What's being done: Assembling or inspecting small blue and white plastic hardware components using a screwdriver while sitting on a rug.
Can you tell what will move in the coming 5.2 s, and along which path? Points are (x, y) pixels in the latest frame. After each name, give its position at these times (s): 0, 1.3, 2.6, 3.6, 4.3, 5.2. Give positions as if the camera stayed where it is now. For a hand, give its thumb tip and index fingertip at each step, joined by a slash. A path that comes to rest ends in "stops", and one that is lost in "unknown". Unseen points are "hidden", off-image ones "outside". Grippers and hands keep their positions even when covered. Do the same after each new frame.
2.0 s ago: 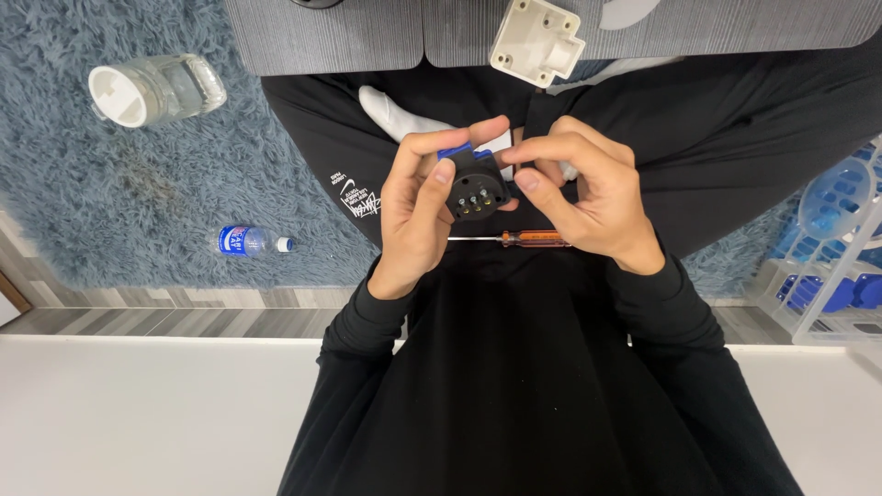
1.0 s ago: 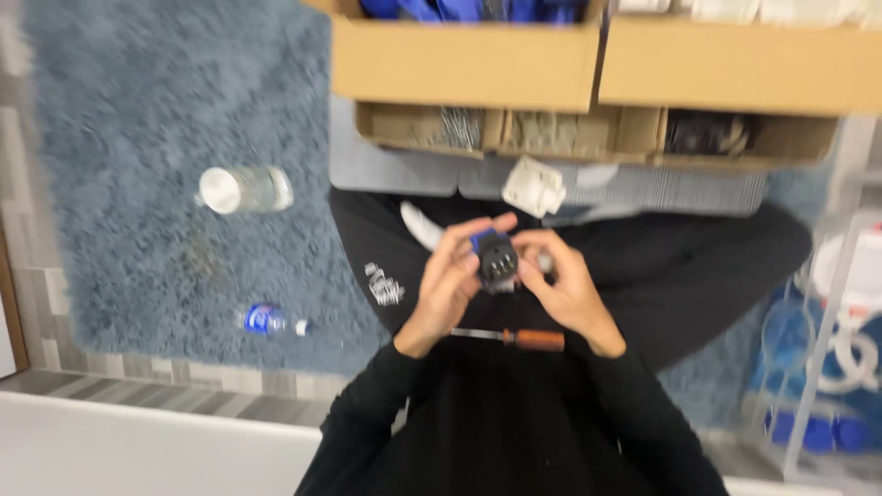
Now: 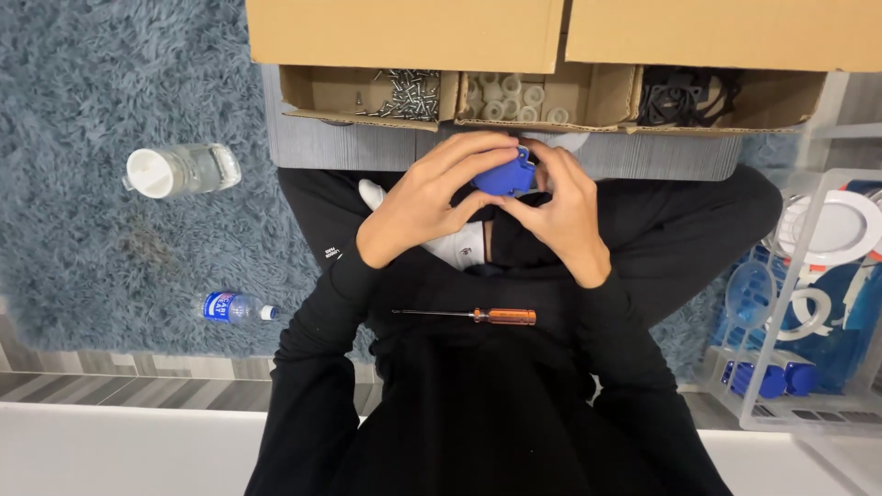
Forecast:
blue and black flip-lid socket: (504, 174) (505, 162) (494, 185) (528, 211) (500, 166) (501, 151)
white plastic socket housing: (525, 160) (525, 154) (498, 187) (522, 188) (501, 163) (491, 149)
orange-handled screwdriver: (482, 316) (482, 316) (482, 316) (482, 316) (484, 312) (556, 268)
left hand: (502, 194)/(515, 151) (512, 185)/(520, 148) (509, 217)/(503, 170) (523, 217)/(547, 220) (509, 197)/(510, 156) (453, 222)/(450, 212)
right hand: (491, 193)/(522, 140) (527, 197)/(549, 171) (530, 200)/(532, 180) (563, 176)/(540, 197) (520, 328)/(525, 322) (604, 277)/(602, 257)

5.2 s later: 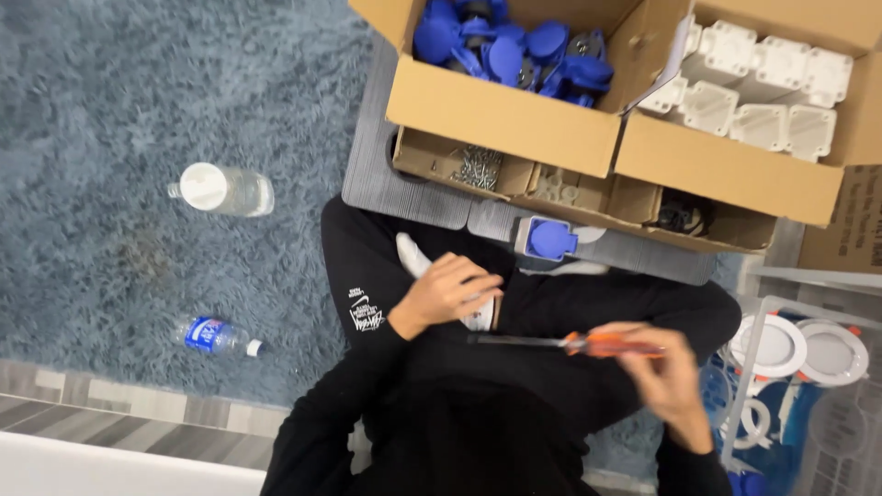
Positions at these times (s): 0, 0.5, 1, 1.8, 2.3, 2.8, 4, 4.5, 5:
orange-handled screwdriver: (579, 343) (580, 214) (534, 182) (656, 278) (648, 285) (640, 284) (734, 252) (670, 203) (638, 191)
small silver screw: hidden hidden hidden (497, 237) (499, 249) (495, 246) (602, 249) (609, 216) (589, 223)
left hand: (496, 288)/(497, 279) (458, 273)/(457, 266) (462, 277)/(461, 272) (485, 256)/(489, 220) (496, 257)/(498, 246) (490, 251)/(489, 240) (549, 253)/(545, 229) (562, 249)/(552, 214) (557, 247)/(549, 209)
right hand: (621, 357)/(620, 340) (628, 242)/(647, 232) (557, 200)/(576, 189) (730, 299)/(749, 289) (718, 304)/(735, 291) (709, 305)/(723, 292) (752, 249)/outside (674, 198)/(768, 159) (635, 198)/(694, 133)

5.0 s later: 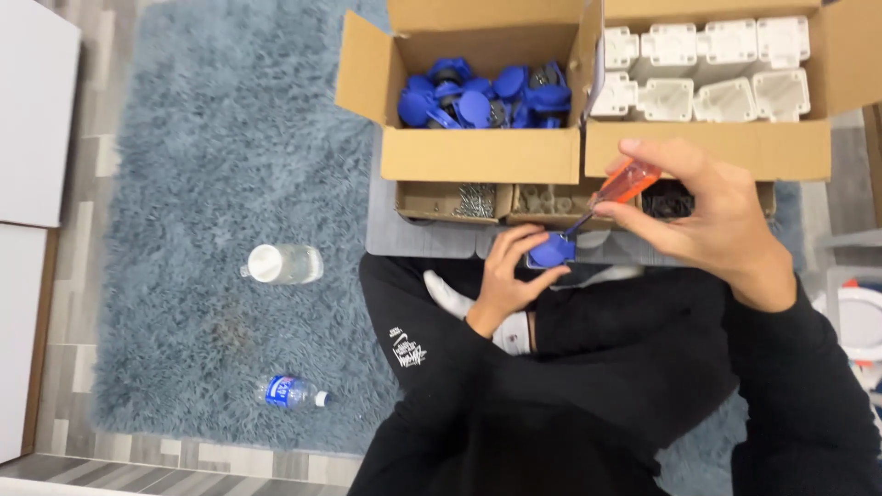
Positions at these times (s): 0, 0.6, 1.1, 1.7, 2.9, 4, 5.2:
orange-handled screwdriver: (604, 200) (597, 205) (602, 196) (596, 204) (595, 207) (586, 222) (592, 235)
right hand: (605, 207)/(629, 141) (622, 211)/(593, 146) (583, 184)/(615, 131) (615, 215)/(600, 146) (571, 194)/(603, 153) (578, 228)/(582, 172) (636, 253)/(603, 212)

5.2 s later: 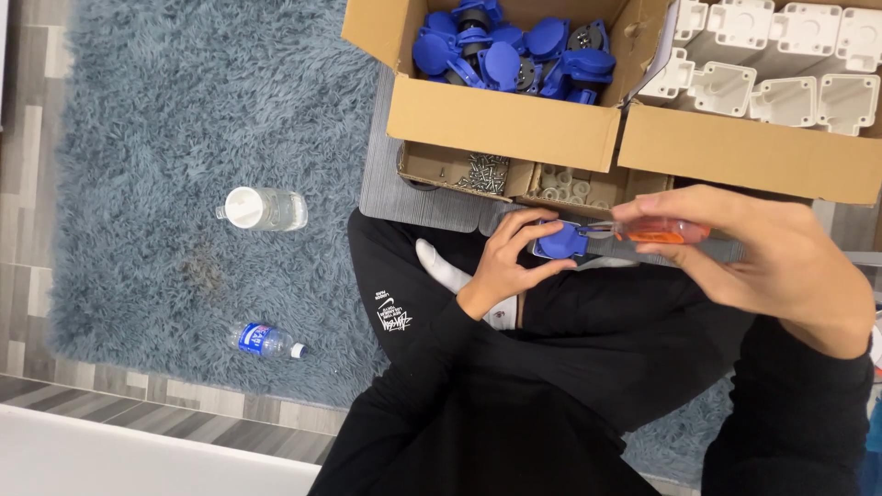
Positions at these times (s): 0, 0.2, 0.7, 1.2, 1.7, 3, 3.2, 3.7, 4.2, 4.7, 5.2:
orange-handled screwdriver: (624, 230) (621, 228) (695, 245) (539, 182) (540, 176) (663, 242) (665, 249) (677, 256) (708, 268) (669, 248) (639, 251)
small silver screw: hidden hidden hidden hidden hidden (495, 230) (496, 234) (504, 241) (538, 264) (574, 241) (572, 241)
left hand: (571, 264)/(560, 225) (571, 264)/(560, 225) (572, 265)/(557, 228) (572, 265)/(559, 229) (572, 264)/(561, 227) (496, 240)/(490, 224) (497, 240)/(492, 227) (504, 249)/(502, 236) (535, 271)/(534, 260) (573, 268)/(570, 229) (572, 259)/(567, 228)
right hand: (669, 255)/(645, 208) (637, 245)/(666, 191) (727, 251)/(768, 223) (559, 198)/(591, 186) (556, 190)/(590, 179) (714, 244)/(757, 231) (721, 250)/(764, 236) (737, 262)/(788, 243) (785, 278)/(806, 249) (713, 259)/(808, 229) (655, 267)/(734, 228)

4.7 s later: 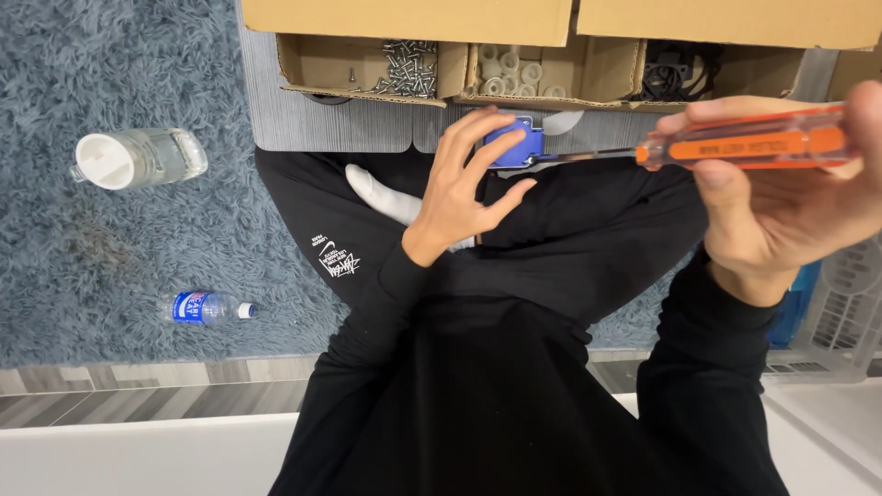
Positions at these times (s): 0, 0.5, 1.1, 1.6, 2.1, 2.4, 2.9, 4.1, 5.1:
blue and black flip-lid socket: (513, 142) (512, 145) (513, 147) (511, 146) (510, 138) (509, 141) (514, 140) (504, 161) (509, 151)
white plastic socket housing: (509, 143) (508, 146) (508, 149) (506, 148) (505, 141) (504, 143) (508, 143) (500, 161) (506, 154)
orange-handled screwdriver: (655, 152) (619, 164) (615, 169) (608, 168) (613, 165) (603, 148) (606, 166) (594, 205) (594, 183)
left hand: (530, 180)/(523, 134) (528, 168)/(519, 132) (528, 170)/(519, 134) (525, 169)/(517, 134) (524, 163)/(517, 128) (524, 164)/(516, 127) (526, 165)/(517, 125) (518, 184)/(508, 149) (521, 176)/(516, 141)
right hand: (704, 155)/(867, 106) (635, 176)/(768, 122) (656, 199)/(714, 135) (596, 170)/(699, 105) (669, 192)/(680, 106) (619, 160)/(673, 72) (593, 165)/(659, 80) (605, 219)/(641, 145) (582, 181)/(634, 134)

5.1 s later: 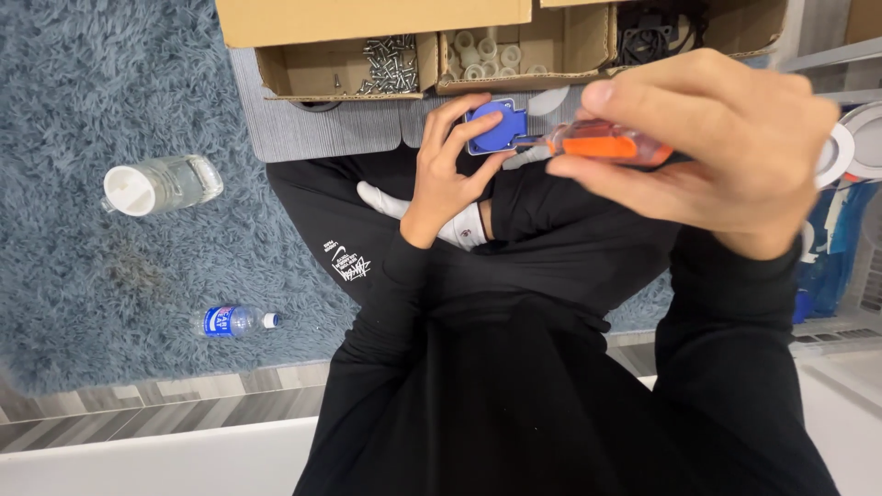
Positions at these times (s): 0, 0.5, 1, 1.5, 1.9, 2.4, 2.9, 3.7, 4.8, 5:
white plastic socket housing: (492, 130) (494, 129) (492, 130) (491, 132) (488, 136) (488, 138) (475, 133) (486, 113) stops
orange-handled screwdriver: (565, 141) (569, 143) (564, 147) (561, 162) (556, 162) (540, 104) (434, 57) (495, 86) (609, 159) (611, 162)
small silver screw: hidden hidden hidden hidden hidden hidden hidden (359, 56) (447, 150) (454, 155)
left hand: (511, 151)/(500, 115) (511, 151)/(500, 115) (509, 154)/(498, 118) (507, 152)/(496, 118) (507, 156)/(495, 122) (501, 157)/(498, 124) (509, 157)/(499, 118) (497, 182)/(479, 142) (452, 164)/(452, 134) (456, 166)/(459, 146)
right hand: (556, 141)/(595, 84) (605, 173)/(582, 117) (565, 134)/(636, 86) (586, 198)/(600, 148) (565, 180)/(616, 123) (609, 114)/(716, 91) (459, 85)/(510, 51) (538, 104)/(607, 94) (666, 165)/(713, 148) (664, 169)/(709, 151)

